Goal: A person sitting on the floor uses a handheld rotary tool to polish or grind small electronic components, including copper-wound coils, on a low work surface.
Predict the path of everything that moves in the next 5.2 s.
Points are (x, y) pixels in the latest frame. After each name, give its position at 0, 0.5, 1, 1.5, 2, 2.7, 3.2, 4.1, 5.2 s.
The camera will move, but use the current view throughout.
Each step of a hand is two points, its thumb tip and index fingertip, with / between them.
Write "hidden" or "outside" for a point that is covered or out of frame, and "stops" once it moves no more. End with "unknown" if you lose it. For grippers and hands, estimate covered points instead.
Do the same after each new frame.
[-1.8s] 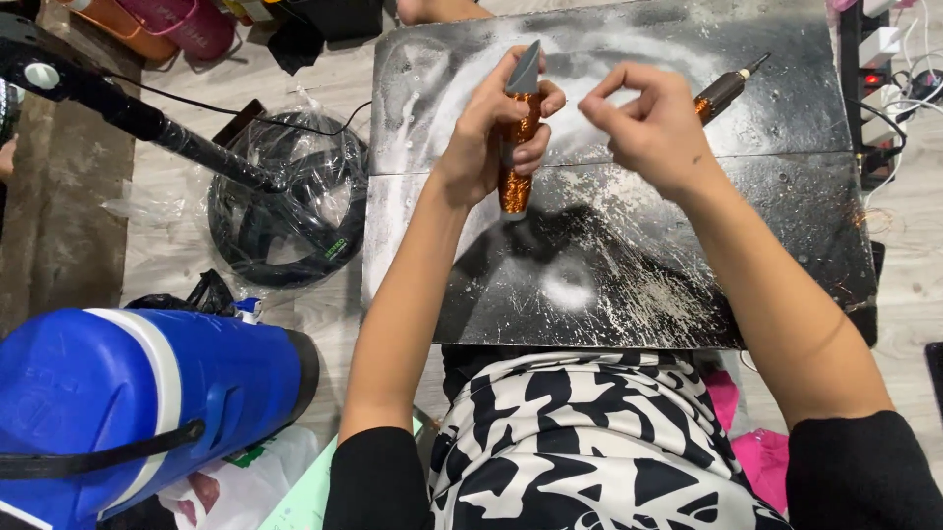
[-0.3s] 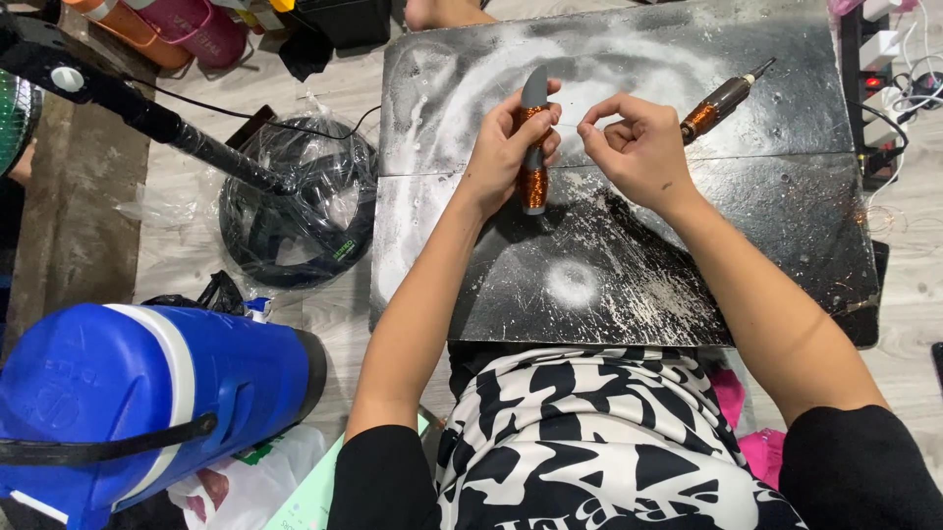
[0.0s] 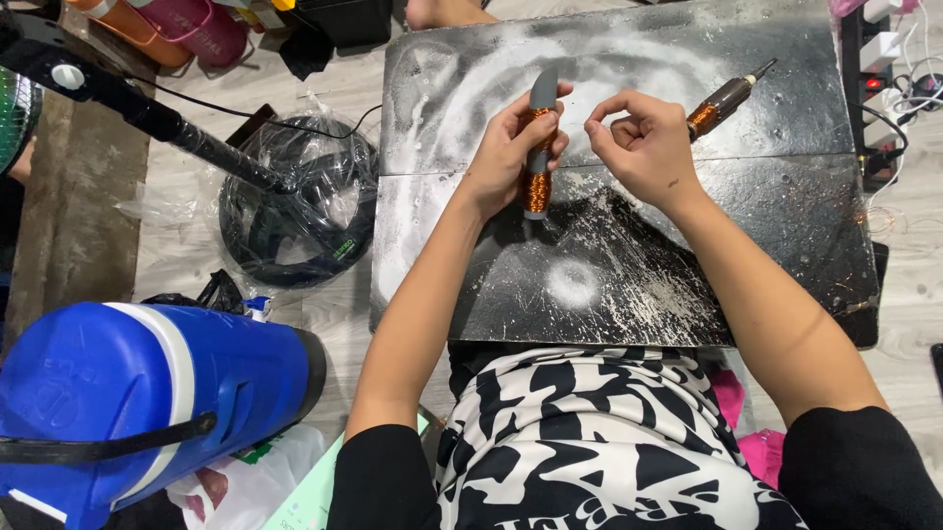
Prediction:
left hand: (560, 121)/(571, 87) (553, 113)/(575, 86) (574, 137)/(576, 114) (577, 144)/(576, 120) (576, 150)/(574, 123) (586, 153)/(573, 130) (588, 154)/(572, 134) (581, 151)/(571, 127) (570, 136)/(557, 109)
right hand: (592, 130)/(593, 127) (587, 132)/(588, 129) (586, 141)/(587, 135) (601, 140)/(603, 131) (603, 148)/(602, 140) (600, 156)/(600, 151) (591, 161)/(591, 154) (602, 141)/(603, 137) (606, 135)/(607, 127)

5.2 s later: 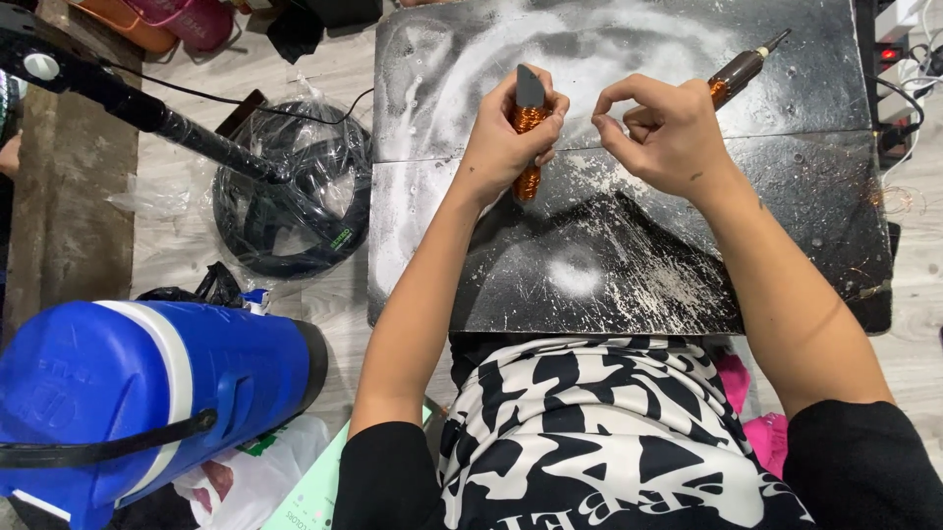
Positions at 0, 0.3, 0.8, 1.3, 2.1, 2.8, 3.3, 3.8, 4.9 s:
gray tube wound with copper wire: (528, 134) (527, 137) (526, 138) (520, 139) (525, 146) (518, 157) (499, 208) (498, 138) (516, 133)
left hand: (565, 125)/(551, 98) (568, 126)/(553, 103) (569, 128)/(554, 107) (553, 128)/(542, 102) (558, 136)/(550, 112) (554, 136)/(539, 126) (530, 190)/(512, 176) (533, 119)/(513, 104) (512, 97)/(522, 87)
right hand: (603, 123)/(603, 115) (593, 147)/(588, 142) (584, 156)/(579, 153) (608, 125)/(603, 119) (572, 138)/(570, 128) (578, 133)/(567, 125) (545, 176)/(538, 175) (561, 97)/(553, 90) (591, 67)/(588, 62)

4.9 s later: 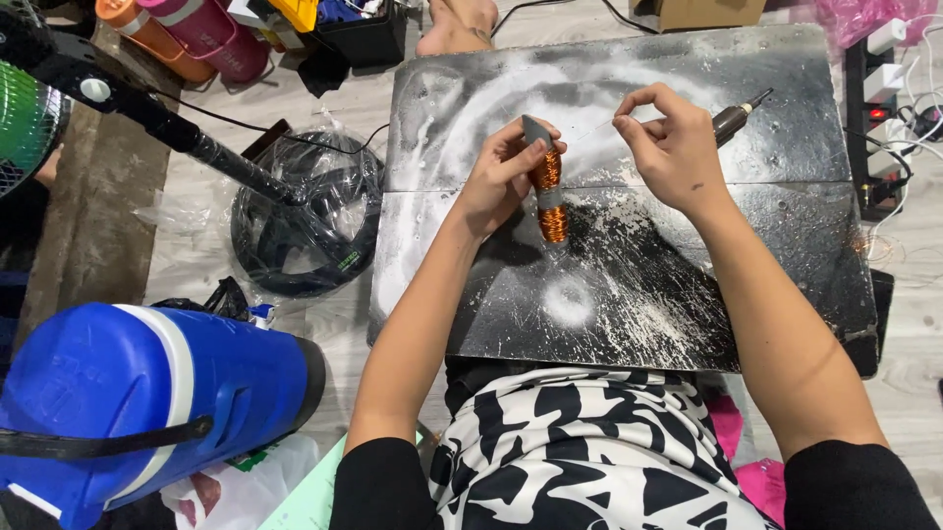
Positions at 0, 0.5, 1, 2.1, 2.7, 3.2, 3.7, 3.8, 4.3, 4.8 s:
gray tube wound with copper wire: (547, 183) (591, 204) (633, 173) (583, 203) (583, 273) (584, 307) (584, 211) (570, 202) (609, 289) (605, 303)
left hand: (546, 149)/(555, 139) (563, 186)/(570, 158) (590, 176)/(567, 158) (550, 213)/(536, 212) (556, 278)/(547, 269) (552, 305)/(542, 293) (546, 227)/(522, 225) (556, 219)/(532, 218) (553, 285)/(535, 264) (569, 303)/(556, 291)
right hand: (622, 124)/(620, 119) (623, 130)/(619, 124) (604, 134)/(589, 128) (626, 211)/(600, 211) (634, 217)/(612, 217) (634, 244)/(609, 244) (569, 286)/(560, 294) (576, 284)/(567, 290) (574, 250)/(560, 250) (613, 228)/(591, 234)

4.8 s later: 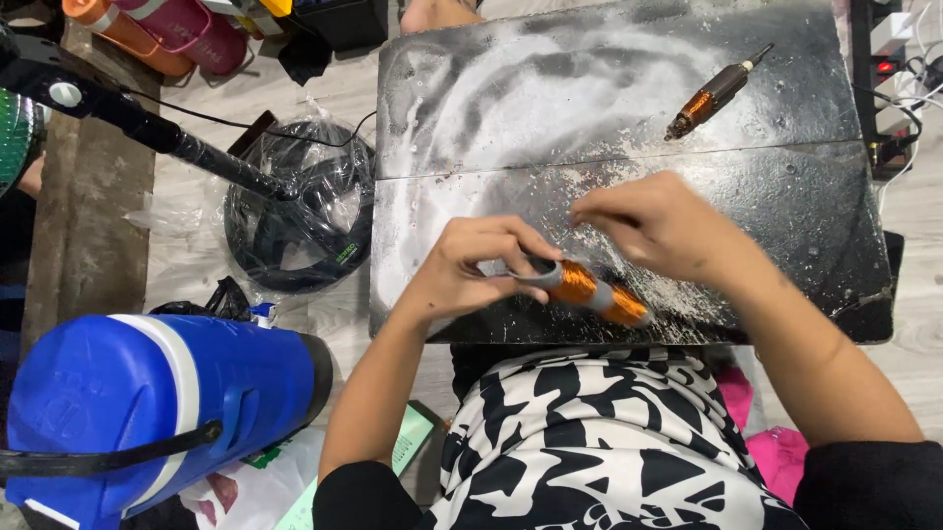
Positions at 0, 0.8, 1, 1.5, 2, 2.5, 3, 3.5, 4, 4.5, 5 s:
gray tube wound with copper wire: (586, 290) (576, 266) (546, 189) (547, 221) (519, 155) (497, 149) (470, 136) (473, 138) (512, 157) (513, 154) (503, 139)
left hand: (549, 292)/(534, 281) (521, 263)/(501, 244) (524, 205)/(499, 201) (525, 198)/(527, 185) (561, 151)/(558, 119) (529, 137)/(517, 121) (495, 118)/(487, 104) (497, 111)/(482, 101) (546, 148)/(534, 129) (546, 144)/(532, 124) (534, 132)/(523, 113)
right hand: (594, 210)/(572, 218) (557, 286)/(554, 284) (555, 277)/(551, 292) (599, 189)/(578, 191) (581, 158)/(566, 135) (593, 140)/(581, 114) (591, 143)/(576, 130) (576, 167)/(575, 108) (586, 140)/(586, 123) (583, 150)/(579, 121) (612, 127)/(610, 110)

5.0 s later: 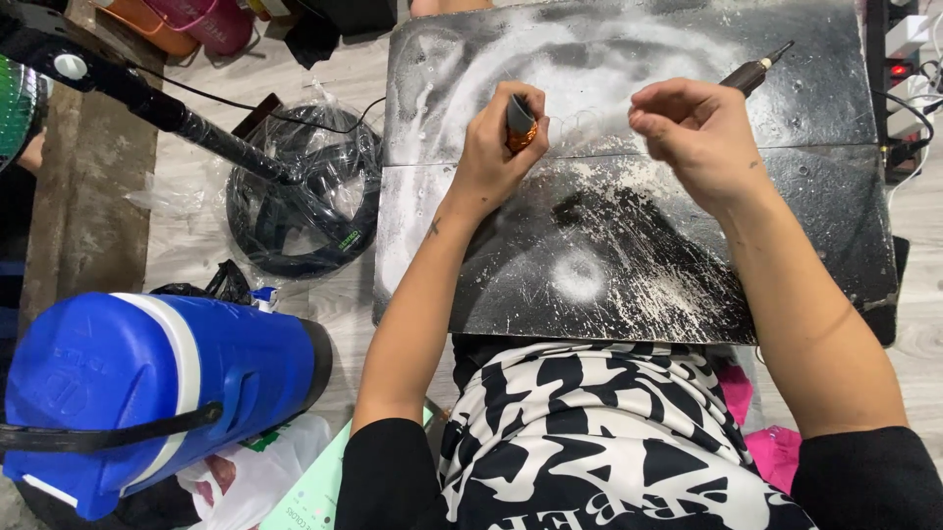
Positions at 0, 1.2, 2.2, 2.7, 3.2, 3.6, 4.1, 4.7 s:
gray tube wound with copper wire: (520, 130) (520, 130) (542, 147) (543, 144) (548, 149) stops
left hand: (552, 123)/(542, 103) (548, 125)/(539, 103) (566, 138)/(561, 137) (562, 131)/(561, 132) (569, 136)/(566, 136) (572, 146)/(569, 137) (574, 155)/(573, 138) (571, 161)/(577, 138)
right hand: (633, 120)/(631, 102) (579, 172)/(582, 151) (581, 156)/(574, 101) (589, 147)/(583, 107) (587, 136)/(591, 134) (616, 119)/(609, 122) (610, 123)/(609, 119) (602, 141)/(599, 135)

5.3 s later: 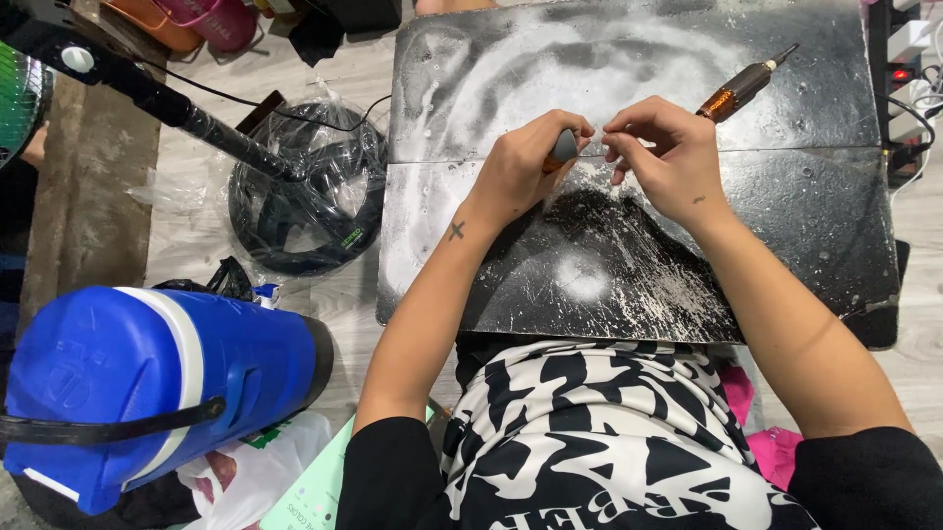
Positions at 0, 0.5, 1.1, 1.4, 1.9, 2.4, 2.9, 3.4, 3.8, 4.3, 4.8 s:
gray tube wound with copper wire: (560, 152) (560, 153) (547, 140) (549, 140) (534, 131) (527, 126) (526, 125) (521, 122) (542, 137) stops
left hand: (584, 155)/(584, 134) (592, 134)/(576, 147) (573, 122)/(571, 127) (570, 121)/(566, 130) (560, 117)/(558, 107) (553, 111)/(548, 104) (550, 113)/(544, 100) (546, 109)/(538, 101) (561, 129)/(562, 112) (565, 114)/(561, 124) (563, 117)/(559, 127)
right hand: (608, 141)/(609, 130) (610, 145)/(610, 138) (612, 153)/(612, 153) (605, 153)/(614, 150) (602, 158)/(602, 128) (597, 158)/(599, 127) (595, 162)/(597, 128) (594, 168)/(591, 139) (588, 161)/(584, 140) (589, 161)/(583, 141) (591, 151)/(590, 140)

